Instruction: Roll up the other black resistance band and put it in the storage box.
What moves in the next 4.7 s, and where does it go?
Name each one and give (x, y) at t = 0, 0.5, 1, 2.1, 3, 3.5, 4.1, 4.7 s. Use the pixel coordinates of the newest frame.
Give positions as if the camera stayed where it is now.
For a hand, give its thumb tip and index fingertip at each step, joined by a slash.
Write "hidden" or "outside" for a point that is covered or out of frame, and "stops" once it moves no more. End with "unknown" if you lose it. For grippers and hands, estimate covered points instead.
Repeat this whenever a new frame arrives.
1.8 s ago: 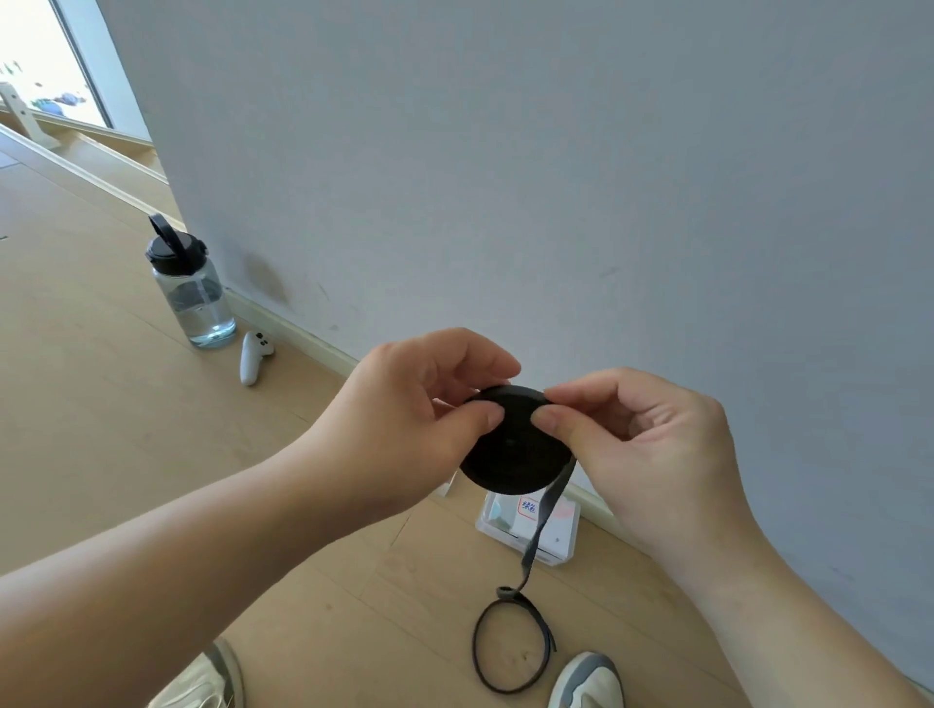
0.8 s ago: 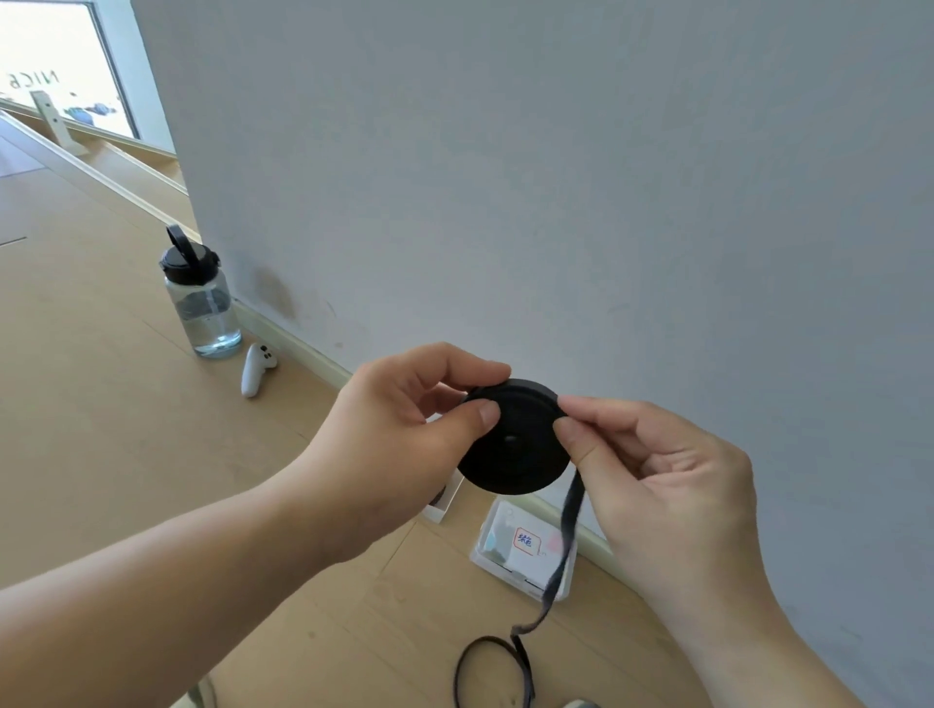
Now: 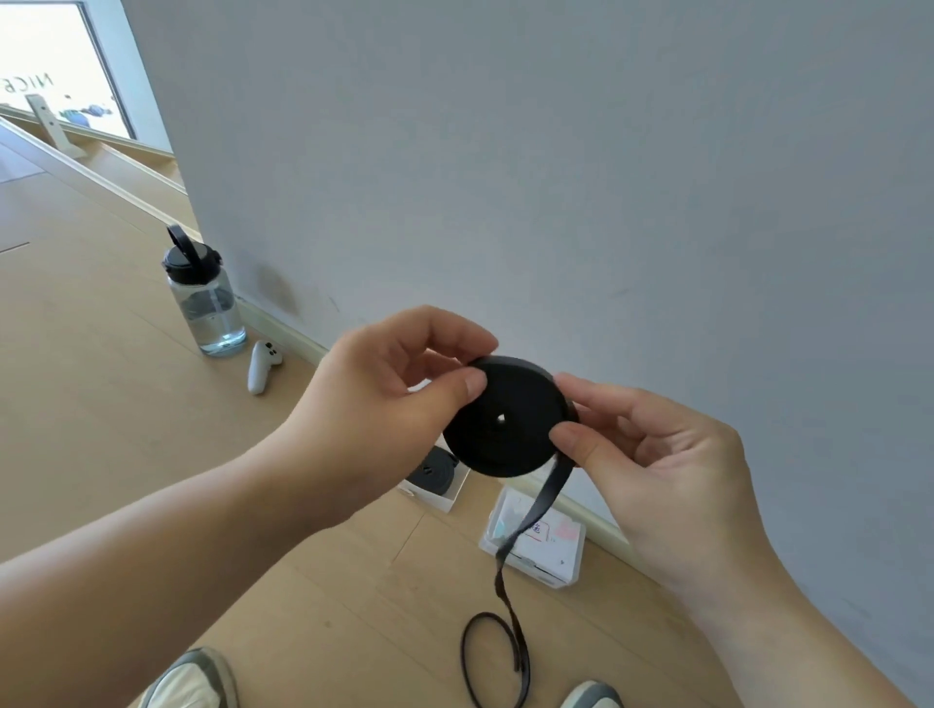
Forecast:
black resistance band: (504, 419) (512, 439) (516, 452) (513, 462) (520, 456) (525, 449) (521, 447) (525, 471)
left hand: (473, 383)/(493, 358) (490, 408)/(518, 368) (506, 422)/(534, 377) (511, 436)/(529, 386) (508, 427)/(533, 402) (505, 433)/(499, 407) (508, 423)/(521, 386) (523, 434)/(540, 409)
right hand: (555, 435)/(557, 388) (555, 429)/(556, 395) (561, 434)/(557, 412) (550, 450)/(545, 419) (546, 450)/(550, 417) (568, 435)/(555, 428) (566, 432)/(556, 406) (561, 445)/(552, 427)

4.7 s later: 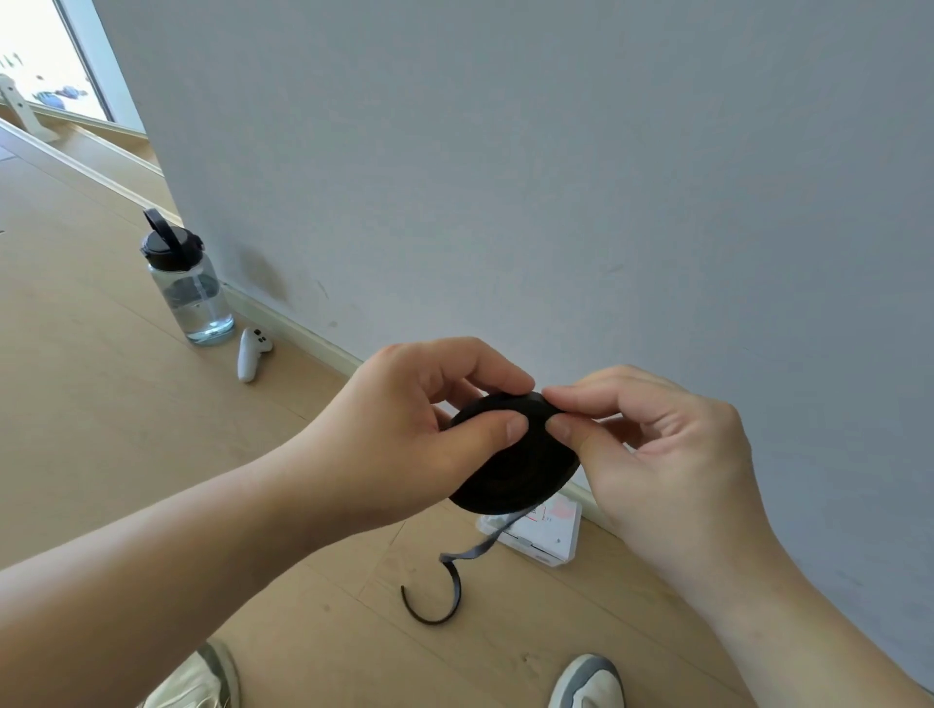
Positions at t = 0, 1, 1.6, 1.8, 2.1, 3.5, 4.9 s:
black resistance band: (515, 455) (515, 429) (521, 421) (512, 438) (507, 398) (518, 430) (501, 420)
left hand: (513, 418)/(529, 391) (495, 408)/(504, 368) (499, 399)/(510, 356) (501, 405)/(522, 375) (481, 368)/(480, 336) (504, 400)/(532, 373) (494, 365)/(503, 335)
right hand: (553, 427)/(542, 410) (549, 408)/(549, 389) (556, 411)/(566, 388) (544, 416)/(556, 392) (560, 392)/(570, 359) (548, 411)/(542, 389) (555, 402)/(560, 366)

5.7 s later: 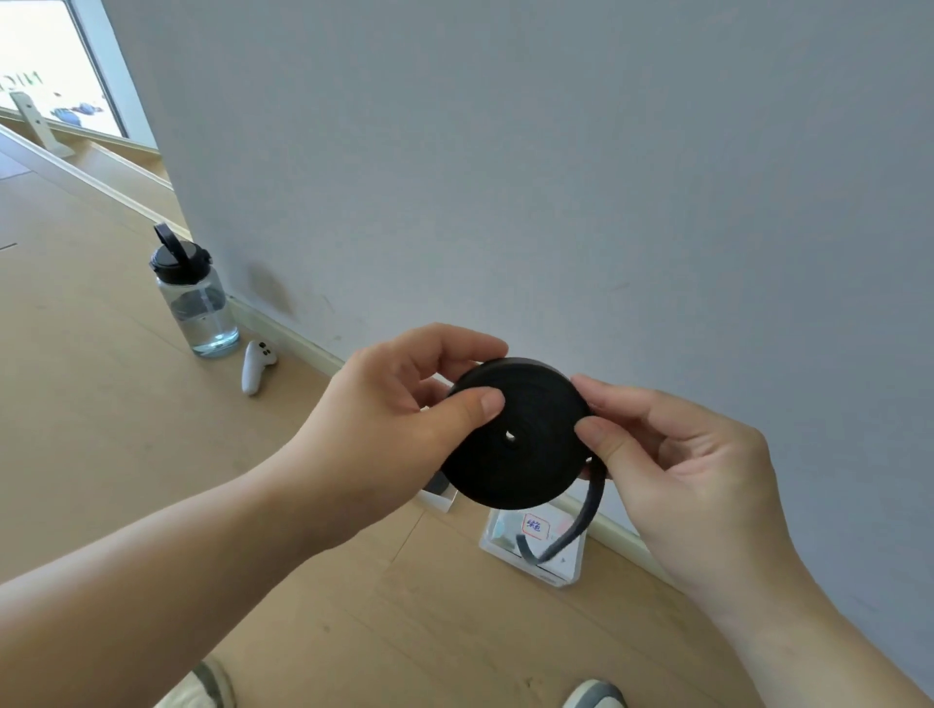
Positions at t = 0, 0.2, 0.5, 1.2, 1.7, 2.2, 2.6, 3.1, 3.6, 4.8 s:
black resistance band: (514, 435) (535, 457) (517, 442) (521, 451) (516, 455) (545, 451) (518, 420) (517, 466) (517, 442) (435, 480)
left hand: (495, 400)/(511, 358) (512, 437)/(532, 378) (495, 393)/(521, 358) (498, 390)/(524, 368) (502, 417)/(521, 374) (513, 430)/(497, 385) (477, 385)/(486, 352) (503, 425)/(506, 388) (488, 402)/(483, 374) (394, 442)/(421, 432)
right hand: (579, 426)/(573, 393) (585, 430)/(550, 414) (572, 432)/(567, 392) (574, 426)/(582, 399) (572, 433)/(573, 404) (594, 420)/(585, 404) (588, 418)/(588, 380) (585, 429)/(581, 406) (581, 429)/(582, 413) (456, 438)/(442, 431)

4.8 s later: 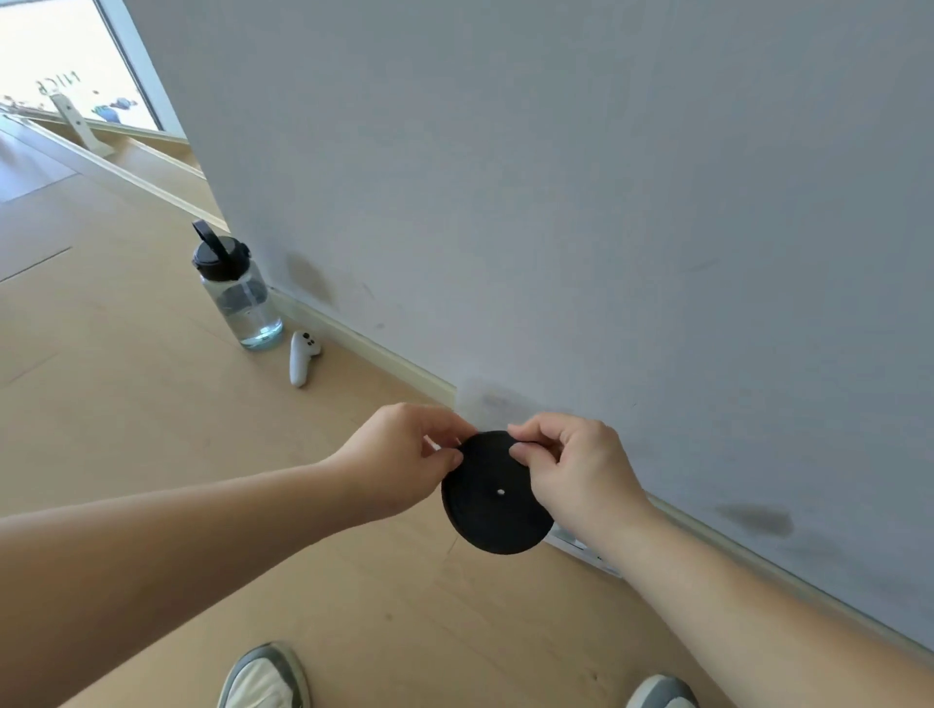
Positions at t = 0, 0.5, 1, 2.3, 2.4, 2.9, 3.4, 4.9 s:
black resistance band: (499, 492) (489, 475) (484, 475) (463, 509) (466, 511) (466, 514) (466, 518) (472, 520)
translucent plastic storage box with hinged lid: (493, 416) (493, 416) (469, 455) (465, 474) (466, 477) stops
left hand: (453, 451)/(481, 440) (435, 476)/(453, 457) (435, 523)/(439, 517) (454, 539)/(461, 484) (455, 539)/(464, 483) (461, 550)/(468, 479) (462, 553)/(467, 485) (464, 554)/(469, 493)
right hand: (518, 445)/(503, 437) (506, 448)/(497, 443) (504, 456)/(498, 450) (483, 485)/(472, 477) (485, 487)/(477, 479) (484, 493)/(477, 483) (477, 511)/(477, 486) (470, 525)/(470, 482)

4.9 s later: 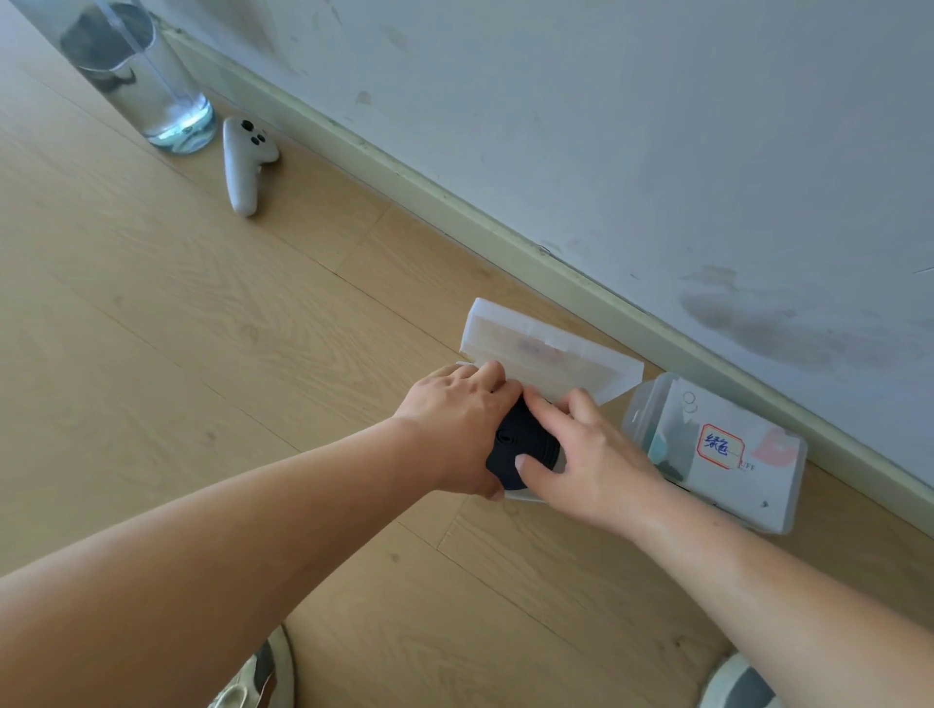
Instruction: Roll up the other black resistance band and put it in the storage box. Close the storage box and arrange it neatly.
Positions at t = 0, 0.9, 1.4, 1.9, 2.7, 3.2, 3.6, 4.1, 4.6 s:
black resistance band: (521, 441) (516, 436) (523, 434) (523, 434) (510, 443) (501, 470) hidden hidden hidden
translucent plastic storage box with hinged lid: (528, 406) (528, 405) (532, 403) (531, 403) (515, 428) (511, 424) (526, 438) (528, 418) (528, 413)
left hand: (506, 490)/(516, 395) (515, 484)/(523, 383) (519, 481)/(526, 381) (521, 479)/(526, 378) (486, 440)/(440, 332) (484, 494)/(483, 413) (492, 453)/(502, 393) (523, 410)/(520, 363) (525, 402)/(517, 364)
right hand: (519, 453)/(521, 382) (516, 460)/(538, 388) (514, 453)/(531, 393) (517, 451)/(535, 386) (517, 435)/(534, 350) (503, 498)/(521, 407) (517, 472)/(516, 396) (538, 414)/(546, 359) (536, 402)/(533, 363)

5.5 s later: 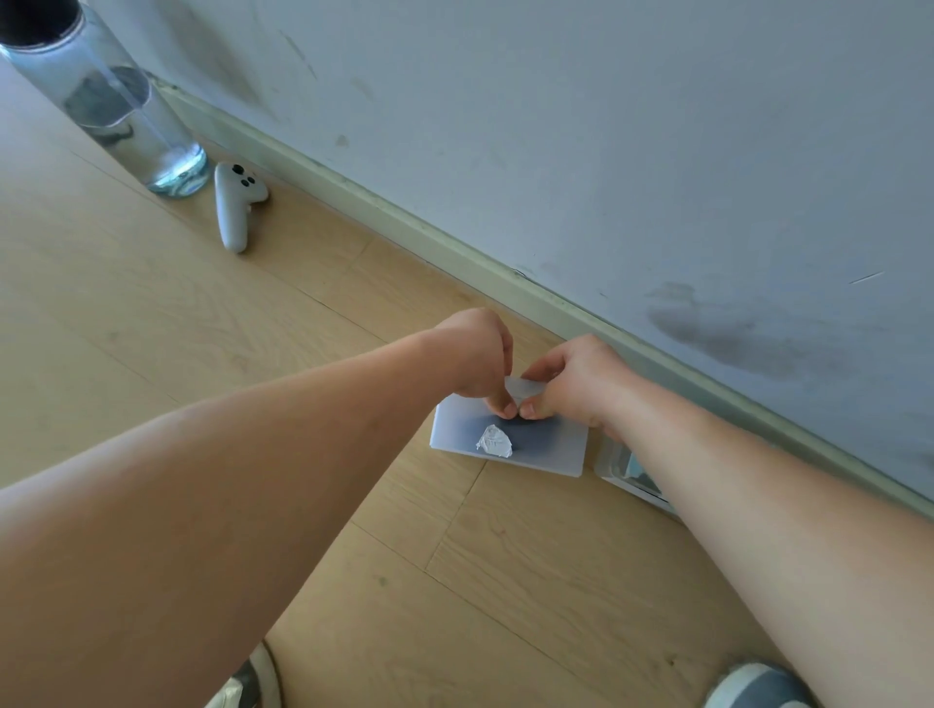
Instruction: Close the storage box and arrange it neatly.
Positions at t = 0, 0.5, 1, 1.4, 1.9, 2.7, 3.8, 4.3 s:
translucent plastic storage box with hinged lid: (512, 425) (510, 424) (521, 435) (513, 428) (530, 375) (537, 362) (537, 407) (537, 405)
left hand: (517, 417)/(502, 379) (514, 404)/(504, 378) (511, 469)/(508, 398) (505, 458)/(509, 387) (481, 417)/(506, 382) (517, 393)/(523, 334) (529, 382)/(518, 351) (529, 383)/(537, 351)
right hand: (515, 414)/(520, 379) (517, 404)/(518, 377) (530, 408)/(520, 391) (508, 483)/(516, 411) (532, 437)/(540, 396) (525, 406)/(536, 333) (540, 399)/(553, 364) (542, 394)/(545, 358)

